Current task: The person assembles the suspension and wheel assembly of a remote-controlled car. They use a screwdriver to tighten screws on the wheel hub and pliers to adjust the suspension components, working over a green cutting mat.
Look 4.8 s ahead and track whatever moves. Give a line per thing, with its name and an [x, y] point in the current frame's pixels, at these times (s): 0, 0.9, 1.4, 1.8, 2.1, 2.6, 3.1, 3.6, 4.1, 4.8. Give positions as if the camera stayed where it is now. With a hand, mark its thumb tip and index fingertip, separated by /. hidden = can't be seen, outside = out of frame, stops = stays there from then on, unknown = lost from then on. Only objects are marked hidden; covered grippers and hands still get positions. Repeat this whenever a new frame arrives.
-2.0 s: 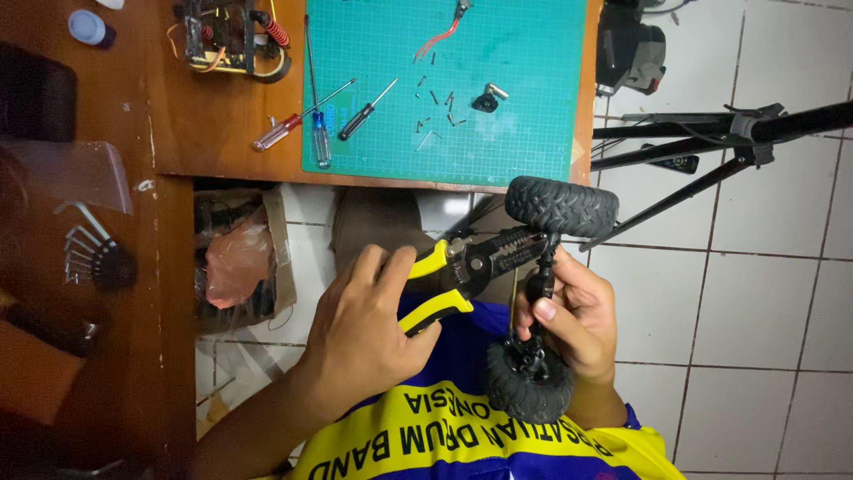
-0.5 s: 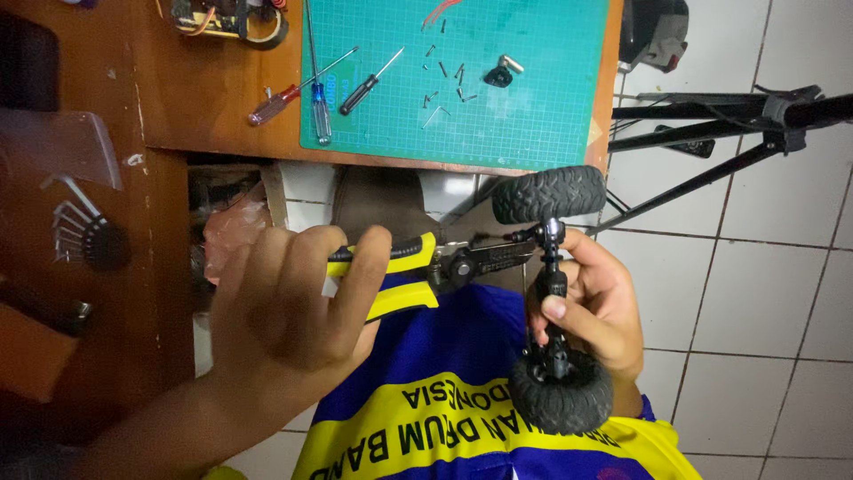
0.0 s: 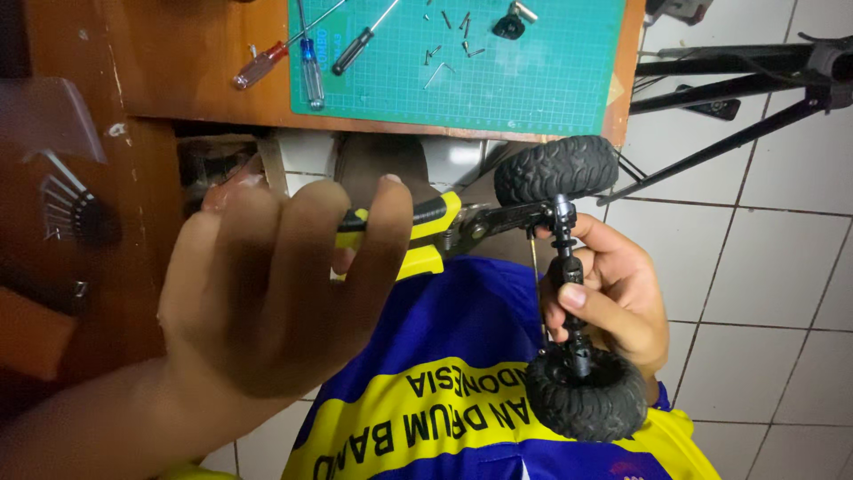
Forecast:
yellow-handled wire stripper pliers: [453, 231] [464, 226] [462, 232] [461, 231] [469, 240] [460, 234] [457, 235] [454, 231] stops
left hand: [338, 212]/[375, 175] [358, 207]/[393, 171] [341, 211]/[389, 172] [349, 206]/[388, 177] [351, 215]/[403, 180] [330, 203]/[384, 180] [325, 208]/[385, 180] [351, 214]/[385, 180] [336, 217]/[376, 182] [344, 214]/[381, 184]
right hand: [563, 287]/[542, 232] [573, 282]/[543, 236] [577, 278]/[546, 229] [576, 281]/[545, 234] [559, 285]/[529, 245] [577, 276]/[544, 235] [572, 276]/[542, 237] [571, 277]/[543, 240] [571, 277]/[539, 238] [566, 274]/[536, 237]

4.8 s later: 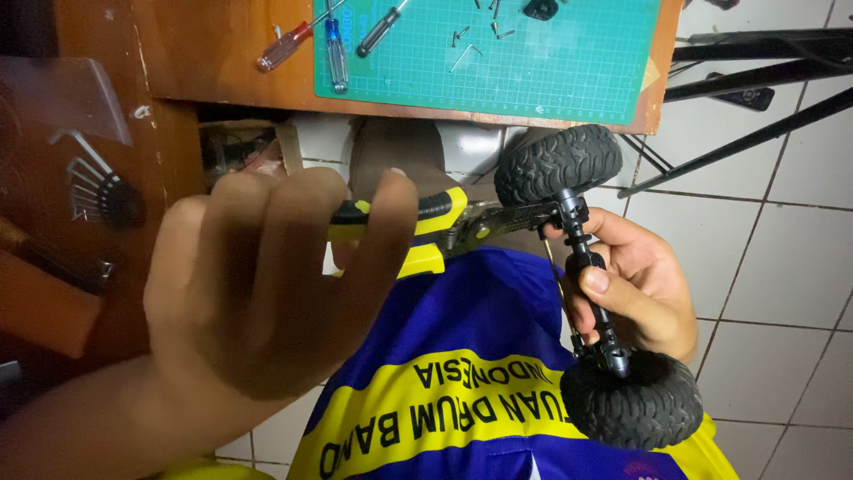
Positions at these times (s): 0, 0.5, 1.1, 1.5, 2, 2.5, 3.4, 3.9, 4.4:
RC car axle with two black wheels: [585, 269] [581, 267] [579, 266] [582, 270] [581, 268] [595, 268] [562, 306] [561, 308] [563, 299]
yellow-handled wire stripper pliers: [458, 228] [457, 227] [455, 224] [456, 226] [455, 228] [460, 233] [475, 295] [469, 299] [479, 303]
left hand: [348, 206]/[387, 174] [347, 212]/[384, 167] [352, 199]/[379, 168] [353, 206]/[383, 172] [357, 216]/[382, 172] [373, 280]/[373, 192] [432, 360]/[397, 283] [423, 365]/[388, 300] [440, 365]/[408, 299]
right hand: [585, 271]/[553, 230] [579, 267]/[550, 230] [576, 265]/[551, 228] [579, 271]/[553, 231] [576, 267]/[551, 230] [597, 267]/[572, 221] [575, 319]/[552, 264] [569, 320]/[550, 265] [563, 309]/[565, 252]

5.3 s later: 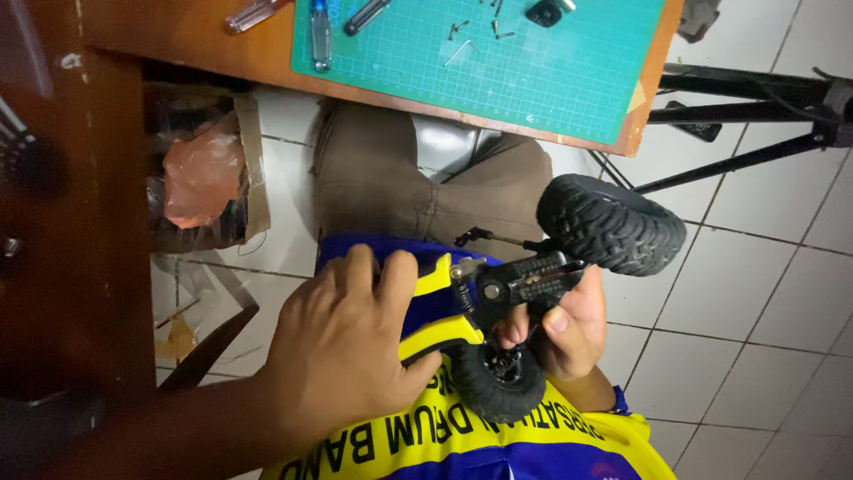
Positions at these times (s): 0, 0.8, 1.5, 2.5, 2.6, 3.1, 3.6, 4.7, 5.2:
RC car axle with two black wheels: [544, 301] [548, 306] [545, 305] [543, 307] [543, 307] [547, 323] [538, 324] [586, 276] [551, 265]
yellow-handled wire stripper pliers: [472, 296] [468, 296] [472, 301] [470, 297] [471, 298] [461, 304] [446, 301] [504, 301] [519, 306]
left hand: [431, 358]/[405, 276] [419, 359]/[398, 280] [433, 364]/[402, 290] [428, 359]/[401, 280] [429, 361]/[403, 280] [398, 364]/[380, 280] [375, 364]/[363, 272] [450, 369]/[423, 287] [442, 367]/[435, 286]
right hand: [558, 314]/[555, 245] [561, 315]/[544, 254] [548, 310]/[551, 261] [558, 315]/[541, 255] [557, 314]/[538, 258] [569, 333]/[520, 308] [557, 334]/[536, 362] [538, 312]/[552, 262] [550, 305]/[578, 262]

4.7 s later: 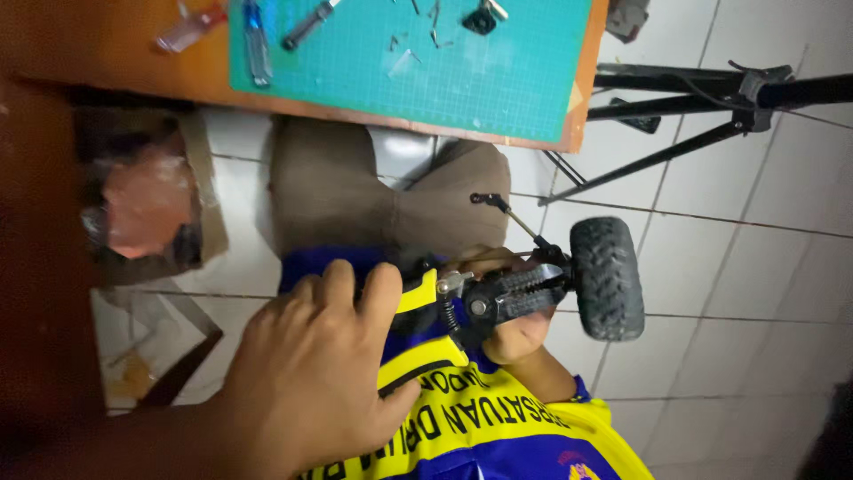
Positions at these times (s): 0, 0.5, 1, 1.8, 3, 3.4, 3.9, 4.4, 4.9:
RC car axle with two black wheels: [540, 276] [505, 268] [503, 261] [525, 263] [504, 236] [491, 278] [504, 303] [498, 287] [539, 273]
yellow-handled wire stripper pliers: [458, 311] [477, 318] [475, 309] [475, 309] outside outside stops
left hand: [410, 384]/[376, 302] [402, 383]/[388, 300] [400, 359]/[384, 294] [403, 376]/[379, 294] [119, 64]/outside [428, 276]/[437, 268] [500, 286]/[504, 268] [493, 267]/[493, 251] [552, 255]/[553, 245]
right hand: [496, 316]/[507, 264] [506, 309]/[531, 263] [503, 283]/[529, 260] [489, 272]/[545, 263] [500, 261]/[500, 195] [495, 307]/[472, 241] [510, 335]/[482, 264] [503, 316]/[493, 245] [525, 273]/[546, 226]

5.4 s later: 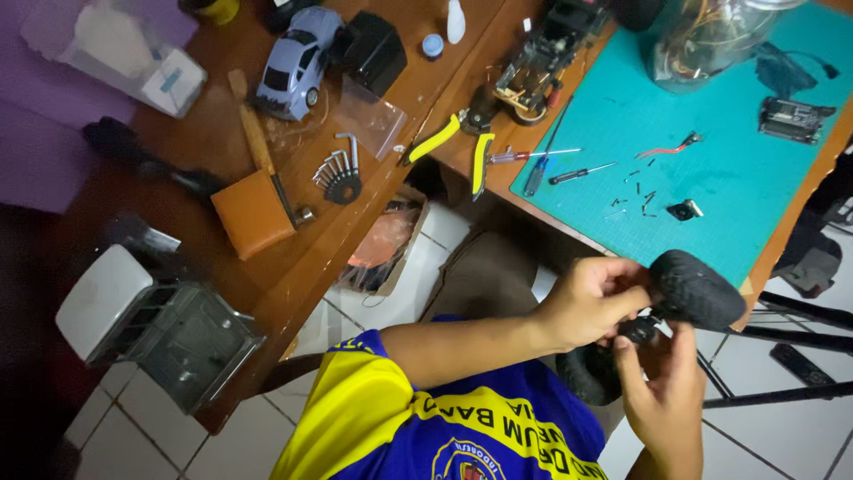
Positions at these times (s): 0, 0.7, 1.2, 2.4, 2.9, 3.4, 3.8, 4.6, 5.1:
RC car axle with two black wheels: [640, 329] [625, 324] [679, 366] [684, 378] [684, 377] [691, 369] [689, 373] [688, 368] [687, 389]
left hand: [652, 294]/[654, 298] [612, 294]/[626, 297] outside outside outside outside outside outside outside
right hand: [623, 342]/[652, 311] [608, 336]/[636, 309] [657, 378]/[698, 344] [662, 388]/[705, 358] [663, 383]/[704, 356] [667, 380]/[708, 347] [665, 382]/[707, 352] [664, 377]/[705, 351] [661, 397]/[706, 370]

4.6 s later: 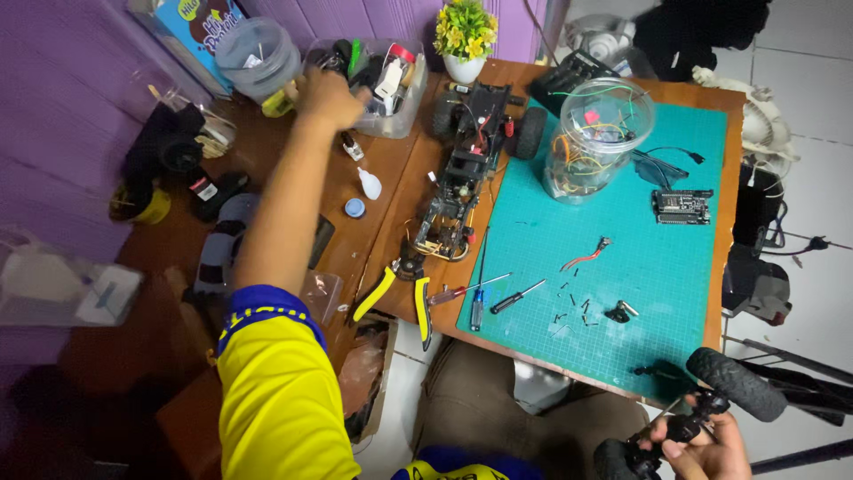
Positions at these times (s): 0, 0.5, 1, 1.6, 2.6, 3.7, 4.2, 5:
RC car axle with two black wheels: [682, 427] [689, 450] [704, 460] [711, 476] outside outside outside outside
blue-handled end-cutting pincers: hidden hidden outside [611, 390] [619, 473] outside outside outside
left hand: [362, 97]/[335, 89] [339, 83]/[332, 87] outside/[295, 8] [511, 466]/[559, 436] outside outside outside/[573, 443] outside
right hand: [665, 442]/[690, 404] [669, 466]/[699, 423] [689, 477]/[710, 430] outside/[711, 434] outside/[665, 452] outside/[661, 461] outside/[648, 474] outside

